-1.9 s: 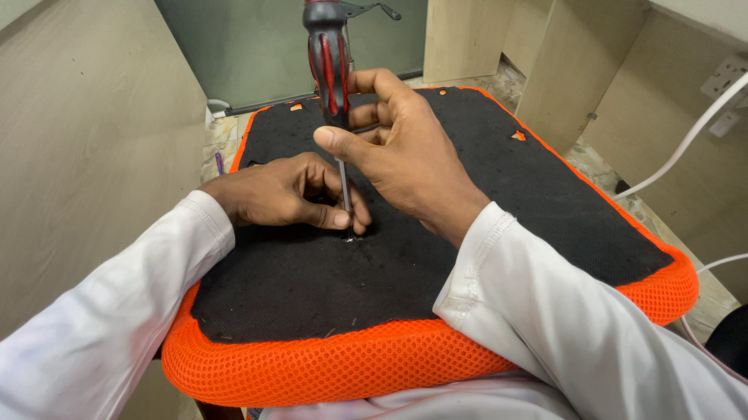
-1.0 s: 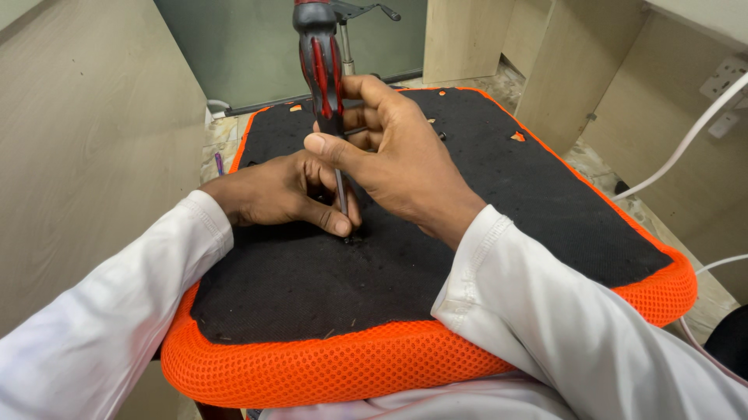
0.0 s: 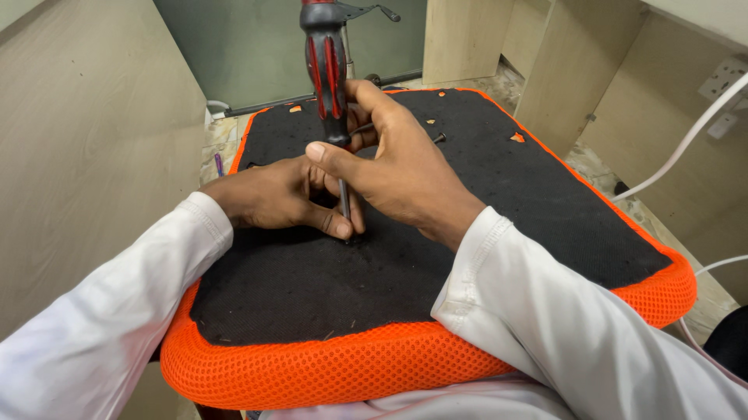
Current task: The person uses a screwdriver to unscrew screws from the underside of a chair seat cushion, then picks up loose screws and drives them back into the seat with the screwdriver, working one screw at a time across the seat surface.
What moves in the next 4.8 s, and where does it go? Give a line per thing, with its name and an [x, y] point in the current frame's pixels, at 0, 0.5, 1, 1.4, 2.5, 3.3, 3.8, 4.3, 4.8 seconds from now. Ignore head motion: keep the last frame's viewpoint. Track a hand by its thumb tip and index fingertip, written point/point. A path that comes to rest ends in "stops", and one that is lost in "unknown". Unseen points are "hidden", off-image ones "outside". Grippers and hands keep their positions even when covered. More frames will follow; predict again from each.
right hand: [311, 153]/[323, 96] [328, 134]/[338, 73] [325, 119]/[329, 104] [309, 145]/[333, 114] [323, 133]/[338, 87] [310, 149]/[326, 100] [327, 129]/[331, 76] [312, 138]/[327, 91] [308, 150]/[334, 83]

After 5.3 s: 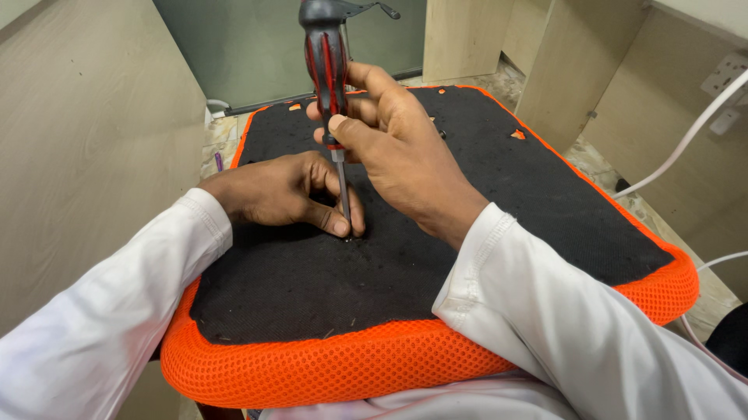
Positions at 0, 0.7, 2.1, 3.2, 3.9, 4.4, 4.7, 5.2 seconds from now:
red and black screwdriver: [333, 112] [344, 111] [341, 113] [314, 117] [333, 112] [341, 112] [361, 114] [361, 114]
left hand: [346, 234]/[358, 233] [350, 235]/[356, 232] [349, 235]/[350, 228] [349, 238]/[365, 230] [357, 236]/[362, 226] [355, 235]/[372, 229] [355, 244]/[358, 237] [358, 247]/[364, 239]
right hand: [335, 118]/[330, 71] [335, 116]/[332, 72] [308, 147]/[331, 91] [347, 131]/[340, 77] [311, 145]/[342, 70] [330, 122]/[347, 64] [316, 126]/[343, 61] [361, 110]/[342, 63]

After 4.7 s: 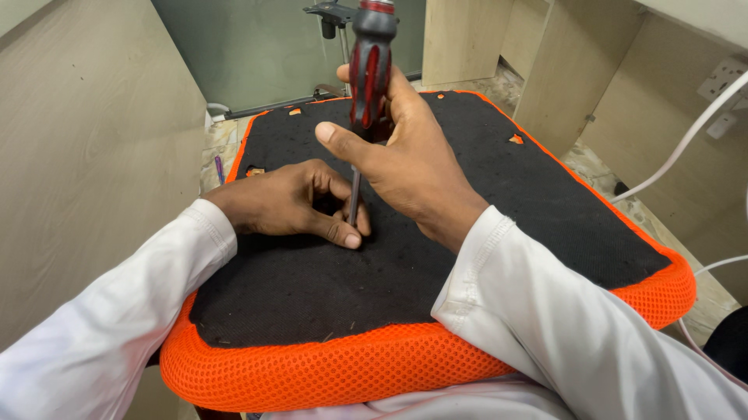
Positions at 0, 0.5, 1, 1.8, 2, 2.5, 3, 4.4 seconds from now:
red and black screwdriver: [363, 119] [364, 119] [345, 120] [332, 118] [318, 119] [337, 119] stops
left hand: [357, 248]/[359, 241] [360, 252]/[366, 243] [353, 249]/[356, 242] [353, 245]/[359, 237] [352, 245]/[362, 237] [354, 240]/[363, 229] [349, 238]/[360, 223] [347, 228]/[363, 221]
right hand: [319, 132]/[346, 67] [364, 116]/[345, 69] [349, 136]/[321, 81] [315, 133]/[314, 80] [322, 141]/[314, 77] [320, 131]/[329, 78] [319, 144]/[336, 86] [323, 151]/[320, 95]

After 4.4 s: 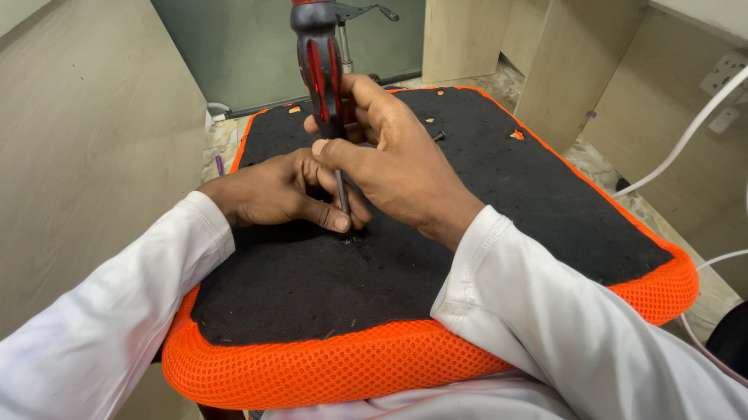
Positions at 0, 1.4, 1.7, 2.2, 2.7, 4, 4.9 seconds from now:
left hand: [346, 226]/[362, 219] [339, 201]/[339, 199] [346, 210]/[343, 205] [344, 200]/[354, 211] [347, 213]/[340, 210] [344, 206]/[360, 211] [346, 213]/[361, 215]
right hand: [321, 148]/[318, 91] [305, 138]/[324, 98] [302, 146]/[327, 113] [331, 117]/[334, 70] [300, 138]/[333, 67] [333, 131]/[331, 65] [331, 135]/[344, 77]

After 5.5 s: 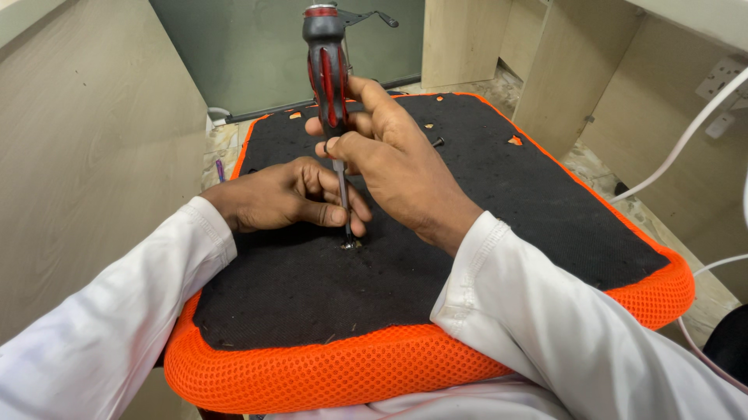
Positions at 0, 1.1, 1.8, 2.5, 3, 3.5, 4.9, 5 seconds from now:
red and black screwdriver: [334, 123] [336, 123] [332, 124] [345, 124] [345, 124] [343, 126] [361, 124] [362, 125]
left hand: [344, 219]/[364, 219] [345, 224]/[359, 220] [347, 234]/[361, 228] [349, 247]/[358, 241] [348, 246]/[358, 239] [346, 245]/[356, 236] [351, 233]/[362, 229] [354, 233]/[363, 227]
right hand: [335, 142]/[333, 80] [317, 146]/[333, 92] [317, 150]/[337, 91] [326, 145]/[345, 91] [328, 143]/[351, 89] [324, 146]/[349, 90] [342, 134]/[369, 94] [341, 133]/[370, 96]

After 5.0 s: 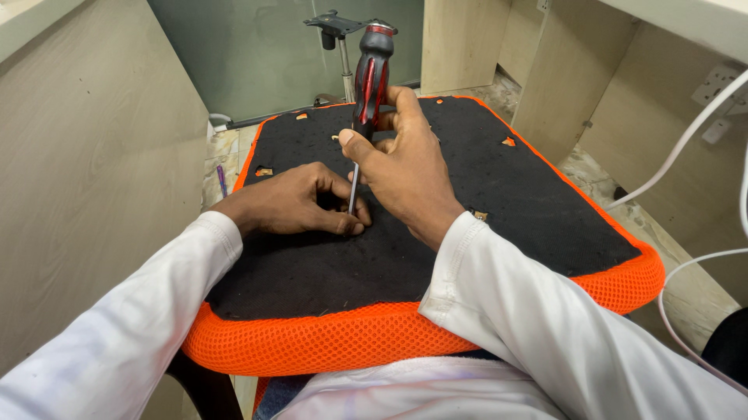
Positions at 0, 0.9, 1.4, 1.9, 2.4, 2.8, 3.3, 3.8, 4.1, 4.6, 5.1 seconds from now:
red and black screwdriver: [363, 126] [363, 127] [363, 128] [386, 113] [447, 100] [521, 110] [515, 113] [508, 115] [503, 121] [474, 126] [525, 125]
left hand: [356, 232]/[365, 226] [356, 233]/[362, 225] [351, 231]/[346, 230] [344, 210]/[366, 206] [355, 217]/[366, 213] [363, 218]/[373, 214] [393, 218]/[404, 206] [471, 215]/[486, 204] [469, 214]/[473, 205] [439, 211]/[463, 195] [427, 223]/[429, 214]
right hand: [344, 134]/[371, 98] [346, 136]/[375, 96] [348, 133]/[375, 97] [369, 114]/[400, 80] [429, 100]/[454, 58] [503, 115]/[532, 67] [497, 117]/[524, 75] [490, 115]/[518, 77] [486, 123]/[513, 83] [449, 135]/[481, 96] [478, 97]/[501, 128]

